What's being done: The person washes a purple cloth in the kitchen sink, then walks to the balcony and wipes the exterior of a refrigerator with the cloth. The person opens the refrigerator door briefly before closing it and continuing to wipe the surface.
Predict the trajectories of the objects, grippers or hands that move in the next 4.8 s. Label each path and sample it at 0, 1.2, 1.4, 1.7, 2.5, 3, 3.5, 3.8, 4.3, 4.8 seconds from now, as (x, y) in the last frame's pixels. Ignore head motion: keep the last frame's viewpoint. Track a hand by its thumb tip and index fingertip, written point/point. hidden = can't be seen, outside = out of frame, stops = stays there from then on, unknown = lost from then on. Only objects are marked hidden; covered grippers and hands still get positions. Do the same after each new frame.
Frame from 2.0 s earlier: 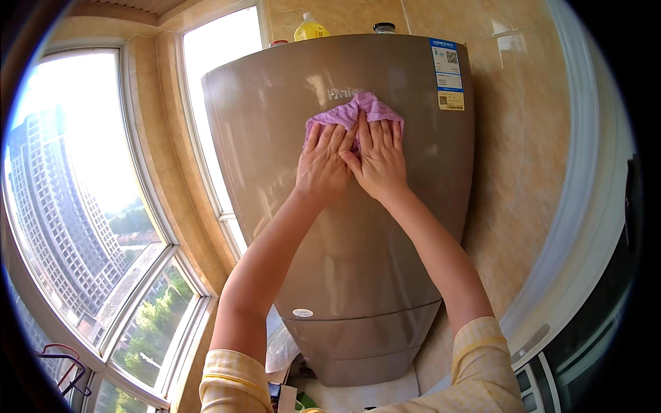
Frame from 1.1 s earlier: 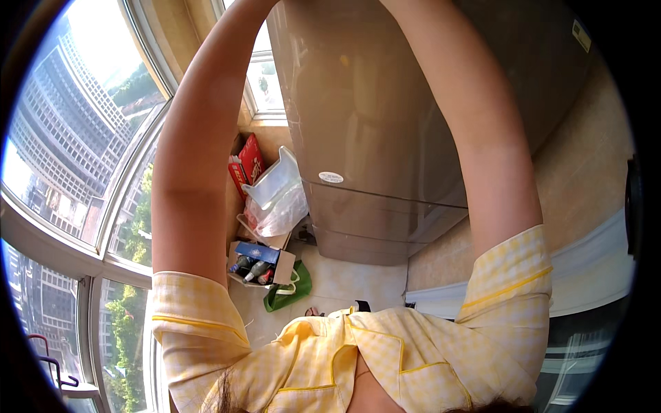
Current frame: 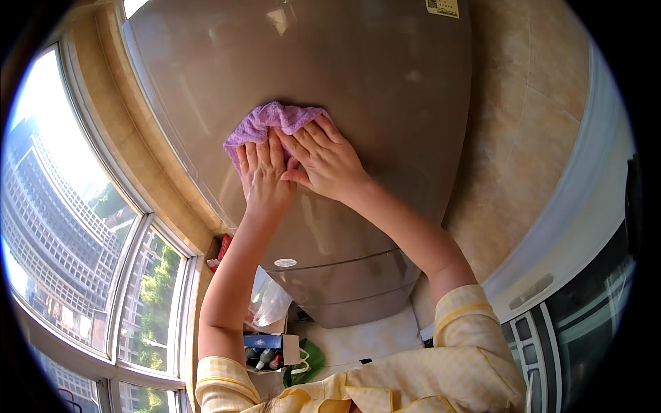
purple cloth: (276, 126) (422, 13) outside outside (383, 158) (290, 96) (239, 107) (174, 41) (146, 47) (219, 17)
left hand: (297, 155)/(272, 125) (421, 42)/(424, 14) outside outside (375, 188)/(384, 161) (301, 135)/(288, 99) (256, 142)/(235, 110) (194, 72)/(170, 50) (165, 72)/(142, 55) (244, 48)/(216, 22)
right hand: (284, 177)/(284, 126) (417, 40)/(435, 12) outside outside (377, 191)/(397, 155) (284, 144)/(295, 94) (243, 158)/(242, 105) (172, 85)/(172, 40) (137, 91)/(136, 50) (220, 61)/(224, 12)

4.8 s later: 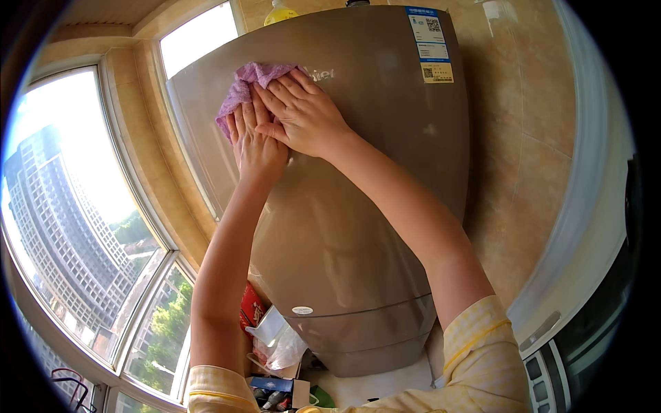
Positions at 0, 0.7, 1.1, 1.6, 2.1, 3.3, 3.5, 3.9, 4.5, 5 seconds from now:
purple cloth: (258, 88) (381, 119) (317, 182) (263, 239) (268, 244) (315, 288) (313, 276) (327, 263) (348, 224) (384, 284)
left hand: (279, 118)/(255, 90) (384, 155)/(383, 122) (280, 177)/(255, 145) (283, 262)/(259, 244) (286, 269)/(265, 250) (325, 302)/(309, 283) (328, 293)/(312, 273) (339, 281)/(327, 259) (358, 247)/(351, 222) (363, 328)/(365, 308)
right hand: (260, 129)/(263, 85) (372, 158)/(394, 114) (257, 186)/(260, 140) (265, 276)/(254, 246) (268, 282)/(259, 253) (321, 312)/(314, 286) (321, 303)/(316, 275) (331, 293)/(332, 264) (348, 261)/(356, 227) (409, 272)/(399, 258)

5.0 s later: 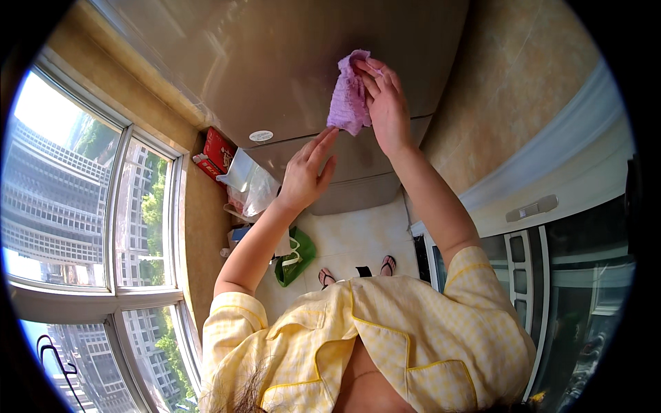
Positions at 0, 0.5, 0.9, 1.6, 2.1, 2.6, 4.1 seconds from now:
purple cloth: (351, 93) (340, 141) (336, 143) (329, 154) (352, 33) (281, 39) (200, 59)
brown upper refrigerator door: (305, 36) (305, 36) (305, 36) (305, 36) (305, 36) (305, 36) (286, 21)
left hand: (330, 153)/(329, 126) (288, 126)/(325, 121) (304, 150)/(312, 136) (316, 138)/(335, 134) (266, 149)/(271, 139) (225, 138)/(220, 128) (252, 121)/(241, 116)
right hand: (383, 78)/(369, 64) (365, 77)/(349, 84) (374, 84)/(362, 85) (366, 124)/(358, 123) (327, 63)/(320, 35) (275, 69)/(254, 53) (201, 83)/(201, 78)

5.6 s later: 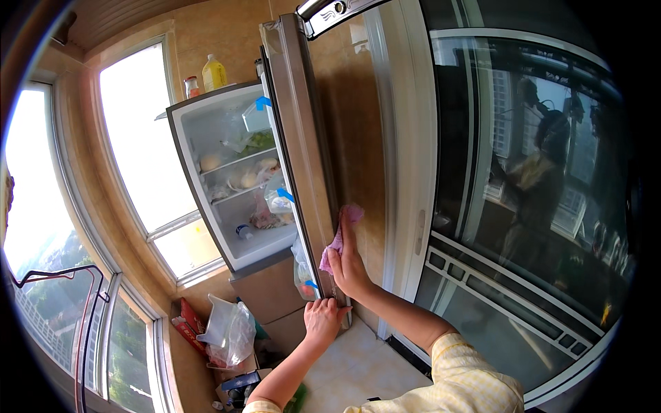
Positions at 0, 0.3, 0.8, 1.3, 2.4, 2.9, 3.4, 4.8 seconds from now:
purple cloth: (340, 237) (341, 240) (297, 246) (295, 260) (347, 291) (341, 293) (333, 295) (377, 301)
brown upper refrigerator door: (305, 170) (302, 173) (287, 213) (279, 227) (334, 244) (325, 244) (308, 245) (357, 155)
left hand: (349, 307)/(334, 310) (345, 308)/(333, 309) (304, 311)/(296, 309) (284, 292)/(275, 290) (323, 306)/(327, 297) (317, 288)/(315, 287) (306, 299)/(304, 298) (367, 294)/(357, 289)
right hand: (332, 249)/(345, 217) (325, 260)/(344, 228) (280, 264)/(296, 230) (295, 277)/(288, 254) (346, 277)/(342, 257) (341, 279)/(335, 259) (335, 282)/(330, 262) (375, 280)/(373, 265)

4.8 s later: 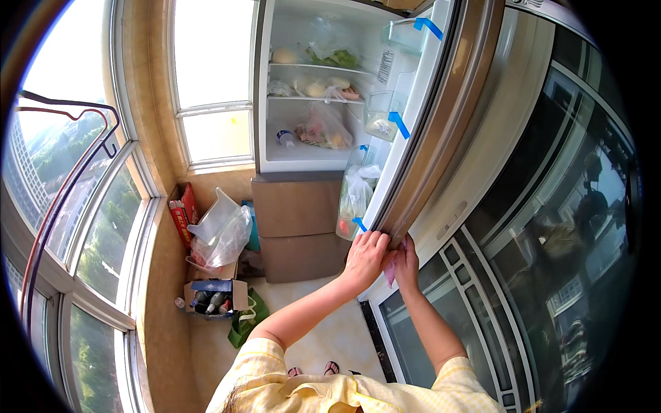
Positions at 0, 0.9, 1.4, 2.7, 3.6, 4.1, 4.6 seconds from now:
purple cloth: (393, 264) (391, 263) (387, 265) (326, 235) (308, 101) (300, 120) (311, 137)
brown upper refrigerator door: (439, 119) (431, 129) (429, 122) (332, 104) (327, 104) (327, 97) (327, 97)
left hand: (392, 253)/(386, 243) (391, 252)/(385, 240) (389, 251)/(382, 239) (315, 209)/(300, 205) (279, 148)/(268, 123) (276, 143)/(264, 122) (298, 149)/(291, 129)
right hand: (402, 243)/(405, 228) (401, 244)/(403, 228) (397, 245)/(401, 228) (333, 221)/(332, 204) (304, 118)/(300, 104) (300, 132)/(293, 123) (308, 151)/(306, 137)

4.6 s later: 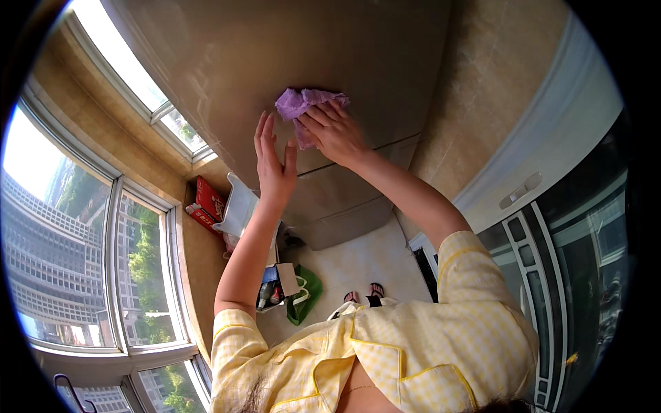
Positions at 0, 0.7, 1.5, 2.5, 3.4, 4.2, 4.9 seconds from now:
purple cloth: (308, 109) (520, 321) outside hidden hidden hidden hidden
left hand: (293, 142)/(270, 115) (527, 305)/(531, 303) unknown
right hand: (309, 132)/(300, 114) (533, 322)/(531, 313) outside unknown

